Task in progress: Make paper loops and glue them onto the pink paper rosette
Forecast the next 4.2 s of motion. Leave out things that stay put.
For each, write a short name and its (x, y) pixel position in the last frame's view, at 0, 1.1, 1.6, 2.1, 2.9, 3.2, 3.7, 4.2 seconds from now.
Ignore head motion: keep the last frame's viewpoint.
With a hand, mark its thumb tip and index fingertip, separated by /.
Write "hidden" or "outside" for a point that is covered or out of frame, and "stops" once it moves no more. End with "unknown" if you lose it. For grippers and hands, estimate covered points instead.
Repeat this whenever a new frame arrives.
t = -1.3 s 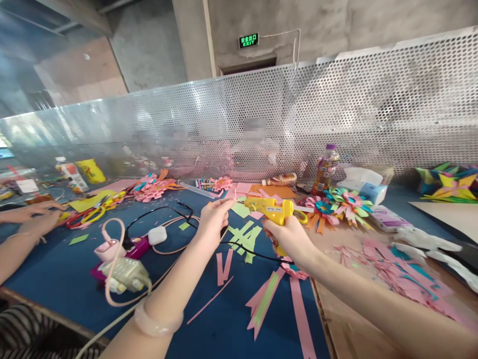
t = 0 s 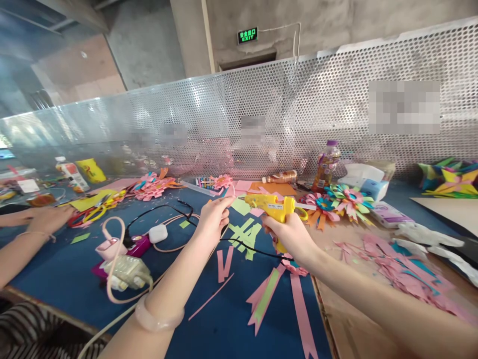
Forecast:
yellow hot glue gun: (275, 207) hidden (163, 208) stops
thin pink paper loop: (229, 189) (196, 176) (203, 180) (254, 211) (274, 225) stops
left hand: (237, 197)/(233, 201) (209, 182)/(198, 194) (214, 185)/(205, 195) (261, 215)/(255, 220) (276, 233)/(274, 235) (276, 231)/(273, 235) (274, 228)/(273, 234) (273, 228)/(274, 233)

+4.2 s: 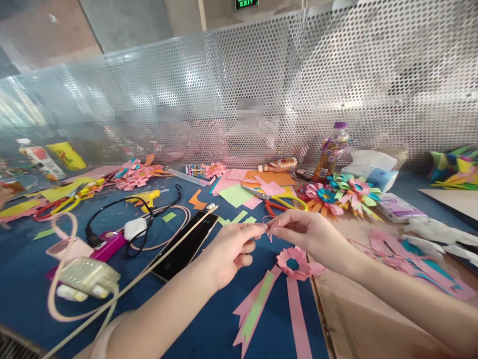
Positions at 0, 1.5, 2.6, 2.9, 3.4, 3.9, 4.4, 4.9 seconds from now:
left hand: (267, 227)/(268, 233) (268, 228)/(265, 235) (269, 229)/(267, 234) (269, 229)/(267, 235) (266, 230)/(256, 236) (262, 217)/(264, 229) (269, 222)/(266, 227) (268, 223)/(267, 230)
right hand: (272, 230)/(273, 233) (272, 230)/(269, 233) (272, 232)/(268, 235) (272, 230)/(269, 234) (284, 232)/(275, 226) (282, 226)/(276, 228) (278, 224)/(275, 228) (275, 225)/(271, 230)

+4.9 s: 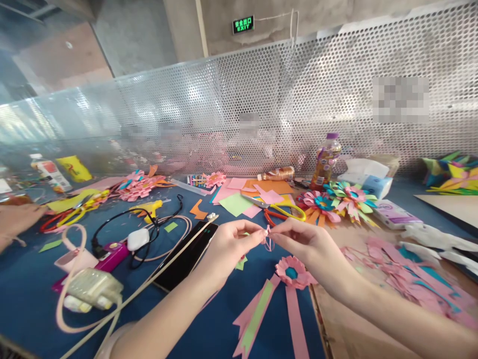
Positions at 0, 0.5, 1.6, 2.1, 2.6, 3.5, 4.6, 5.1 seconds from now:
thin pink paper loop: (267, 234) (269, 235) (269, 232) (269, 233) (268, 233) (268, 234) (268, 233) (276, 240)
left hand: (266, 231)/(265, 238) (267, 231)/(265, 238) (267, 230)/(266, 235) (269, 230)/(267, 234) (267, 230)/(268, 231) (270, 231)/(268, 233) (270, 234)/(266, 233) (274, 245)/(276, 242)
right hand: (272, 233)/(269, 239) (273, 232)/(270, 238) (275, 230)/(276, 237) (274, 231)/(270, 236) (275, 231)/(269, 235) (272, 233)/(272, 236) (278, 228)/(276, 237) (284, 236)/(283, 234)

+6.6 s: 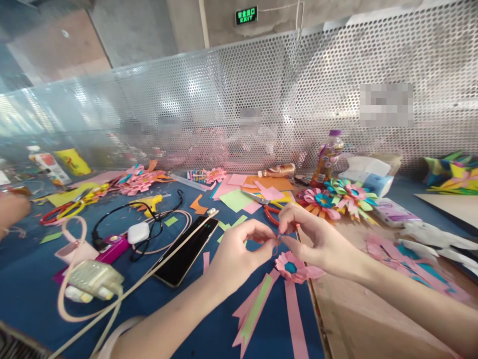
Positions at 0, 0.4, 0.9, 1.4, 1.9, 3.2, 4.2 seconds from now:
thin pink paper loop: (278, 238) (277, 238) (277, 239) (277, 240) (277, 239) (275, 237) (265, 232)
left hand: (275, 241)/(277, 240) (276, 242)/(276, 241) (276, 245)/(276, 243) (279, 246)/(278, 247) (278, 243)/(277, 243) (278, 241)/(277, 242) (263, 221)/(263, 237)
right hand: (288, 238)/(286, 235) (288, 238)/(286, 237) (286, 237)/(287, 237) (287, 239)/(285, 239) (286, 234)/(279, 234) (275, 228)/(278, 239) (277, 224)/(276, 229)

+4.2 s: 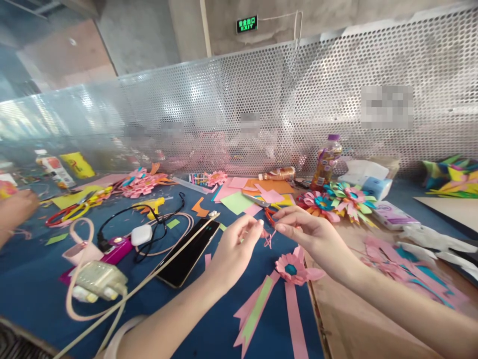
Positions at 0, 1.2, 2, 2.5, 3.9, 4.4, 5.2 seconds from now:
thin pink paper loop: (265, 234) (266, 243) (286, 244) hidden (276, 247) (276, 246) (276, 243)
left hand: (264, 223)/(263, 239) (252, 222)/(248, 233) (259, 276)/(247, 280) (285, 250)/(289, 249) (279, 247)/(277, 252) (262, 244)/(269, 241) (277, 247)/(281, 255)
right hand: (277, 226)/(275, 231) (282, 229)/(279, 230) (295, 237)/(290, 238) (290, 243)/(287, 255) (289, 233)/(281, 235) (293, 224)/(285, 229) (282, 242)/(289, 259)

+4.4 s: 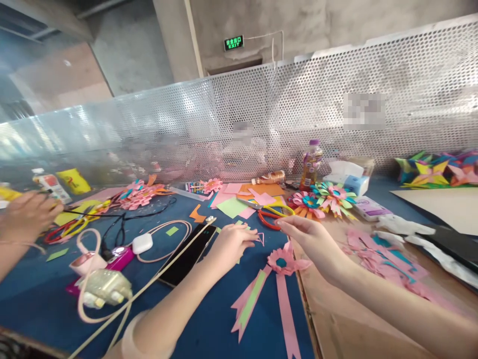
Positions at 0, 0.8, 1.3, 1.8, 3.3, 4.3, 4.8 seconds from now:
thin pink paper loop: (266, 241) (267, 238) (263, 238) (264, 238) (254, 237) stops
left hand: (256, 242)/(262, 240) (267, 242)/(271, 249) (263, 240)/(266, 247) (266, 239)/(267, 246) (253, 221)/(254, 221) (240, 213)/(248, 225) (241, 213)/(247, 225)
right hand: (279, 221)/(274, 225) (270, 236)/(278, 251) (269, 239)/(278, 253) (271, 243)/(275, 255) (287, 246)/(291, 256) (281, 248)/(286, 258) (277, 256)/(281, 264)

